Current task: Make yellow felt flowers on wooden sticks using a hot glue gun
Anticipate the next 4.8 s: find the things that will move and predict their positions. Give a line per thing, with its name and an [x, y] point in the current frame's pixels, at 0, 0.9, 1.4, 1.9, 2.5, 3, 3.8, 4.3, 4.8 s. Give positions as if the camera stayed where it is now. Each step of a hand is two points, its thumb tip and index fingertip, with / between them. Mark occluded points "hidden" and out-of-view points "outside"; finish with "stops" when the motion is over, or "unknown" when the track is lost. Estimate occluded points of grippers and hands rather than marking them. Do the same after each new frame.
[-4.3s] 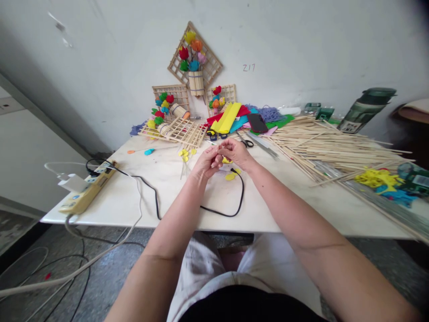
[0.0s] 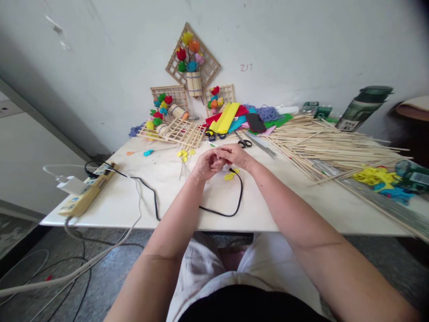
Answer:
yellow felt petal: [227, 159] [227, 159] [227, 159] [227, 159] [227, 159] [227, 159] [227, 159] [227, 158] [229, 143]
left hand: [221, 150]/[220, 156] [213, 144]/[209, 154] [219, 151]/[214, 158] [231, 161]/[227, 167] [217, 144]/[217, 148] [209, 138]/[209, 146] [219, 145]/[214, 150] [213, 142]/[212, 146] [215, 146]/[218, 145]
right hand: [215, 152]/[220, 159] [213, 165]/[218, 160] [221, 160]/[223, 160] [224, 143]/[229, 148] [214, 147]/[224, 149] [218, 147]/[222, 147] [230, 161]/[227, 160] [231, 155]/[229, 157] [231, 144]/[228, 144]

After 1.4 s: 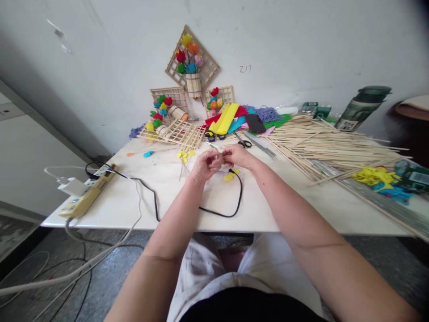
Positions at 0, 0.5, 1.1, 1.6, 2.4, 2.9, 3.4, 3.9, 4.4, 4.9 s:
yellow felt petal: [226, 160] [226, 160] [226, 160] [226, 160] [226, 160] [226, 158] [228, 144] [226, 141] [223, 145] [223, 146]
left hand: [219, 152]/[213, 159] [230, 162]/[227, 168] [216, 145]/[216, 149] [209, 139]/[208, 147] [218, 146]/[213, 151] [212, 143]/[212, 147] [215, 147]/[217, 146] [216, 147]/[218, 148] [218, 148]/[219, 148] [222, 150]/[222, 152]
right hand: [220, 161]/[222, 161] [224, 144]/[229, 148] [214, 148]/[223, 150] [218, 148]/[222, 147] [230, 162]/[227, 161] [230, 155]/[228, 158] [230, 145]/[227, 145] [227, 141]/[226, 142] [225, 145]/[217, 145] [223, 148]/[220, 151]

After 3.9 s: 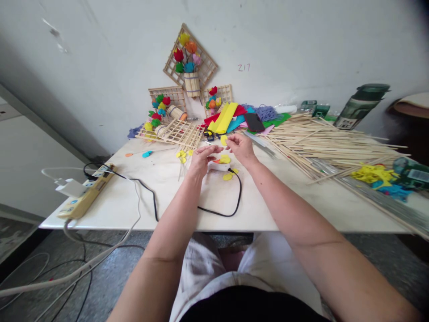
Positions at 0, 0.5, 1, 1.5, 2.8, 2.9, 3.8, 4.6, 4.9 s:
yellow felt petal: [224, 140] [221, 145] [220, 145] [222, 144] [217, 145] [215, 144] [210, 142] [214, 144] [215, 144]
left hand: [215, 146]/[217, 148] [216, 147]/[218, 148] [220, 149]/[221, 151] [222, 149]/[222, 150] [216, 147]/[216, 149] [214, 146]/[213, 148] [210, 144]/[208, 145] [214, 146]/[213, 146] [216, 146]/[215, 147]
right hand: [226, 140]/[224, 142] [224, 144]/[216, 144] [221, 148]/[219, 150] [224, 147]/[222, 148] [225, 147]/[223, 147] [227, 147]/[226, 148] [221, 149]/[225, 149] [245, 149]/[249, 149] [249, 148]/[250, 149]

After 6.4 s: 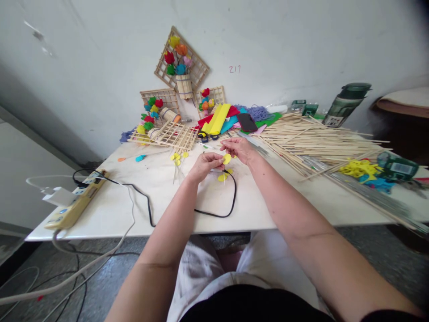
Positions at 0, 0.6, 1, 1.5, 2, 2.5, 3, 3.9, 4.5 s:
yellow felt petal: [227, 158] [228, 159] [226, 157] [212, 145] [208, 143] [196, 143] [196, 143] [203, 144] [214, 149]
thin stem stick: [223, 167] [224, 171] [223, 167] [212, 154] [210, 153] [202, 159] [202, 159] [208, 159] [213, 164]
left hand: [225, 161]/[224, 160] [226, 162]/[225, 161] [224, 159]/[223, 158] [211, 148]/[210, 147] [208, 146]/[206, 146] [197, 143]/[197, 143] [198, 143]/[198, 144] [205, 146]/[201, 140] [219, 152]/[213, 144]
right hand: [222, 143]/[222, 145] [221, 144]/[226, 143] [218, 140]/[223, 142] [213, 155]/[214, 155] [210, 155]/[216, 157] [208, 166]/[212, 166] [208, 169]/[212, 169] [212, 146]/[215, 154] [214, 147]/[216, 150]

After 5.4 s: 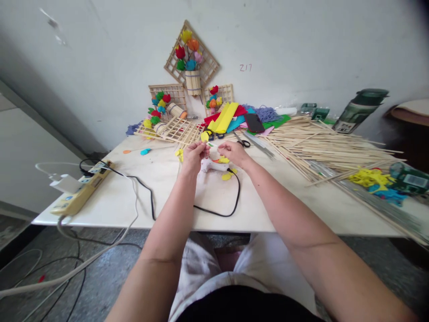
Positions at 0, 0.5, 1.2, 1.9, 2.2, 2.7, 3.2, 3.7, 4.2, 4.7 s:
white hot glue gun: [215, 165] [208, 165] [226, 134] [229, 148] [232, 150] stops
yellow felt petal: [204, 137] [185, 134] [196, 138] [208, 146] stops
thin stem stick: [204, 150] [188, 143] [194, 147] [206, 154] [210, 156] hidden hidden hidden hidden hidden
left hand: [209, 140]/[205, 146] [191, 136]/[188, 141] [199, 141]/[197, 145] [212, 150]/[209, 153] stops
right hand: [218, 151]/[218, 150] [220, 171]/[214, 160] [224, 147]/[224, 143] [223, 151]/[226, 154] [227, 153]/[229, 157] [228, 154]/[228, 161] [229, 153]/[231, 163] stops

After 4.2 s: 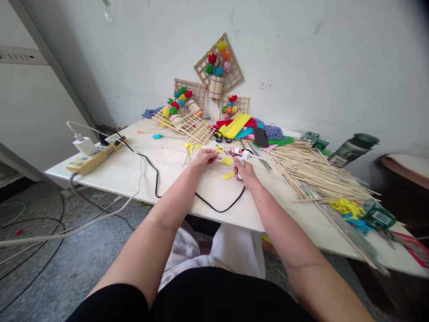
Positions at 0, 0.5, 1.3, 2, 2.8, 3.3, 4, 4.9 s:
white hot glue gun: [241, 155] [241, 155] [217, 168] [220, 171] stops
yellow felt petal: [219, 149] [218, 148] [202, 134] [211, 139] [218, 143] stops
thin stem stick: hidden hidden [201, 143] [209, 147] hidden hidden hidden hidden
left hand: [221, 154]/[218, 156] [219, 153]/[217, 154] [204, 138]/[202, 140] [212, 144]/[210, 146] [217, 149]/[215, 149] stops
right hand: [234, 157]/[235, 168] [233, 158]/[235, 168] [217, 173]/[220, 170] [260, 159]/[258, 160] [268, 164]/[268, 163] [268, 163]/[269, 162] [263, 163]/[265, 162] [267, 158]/[265, 159]

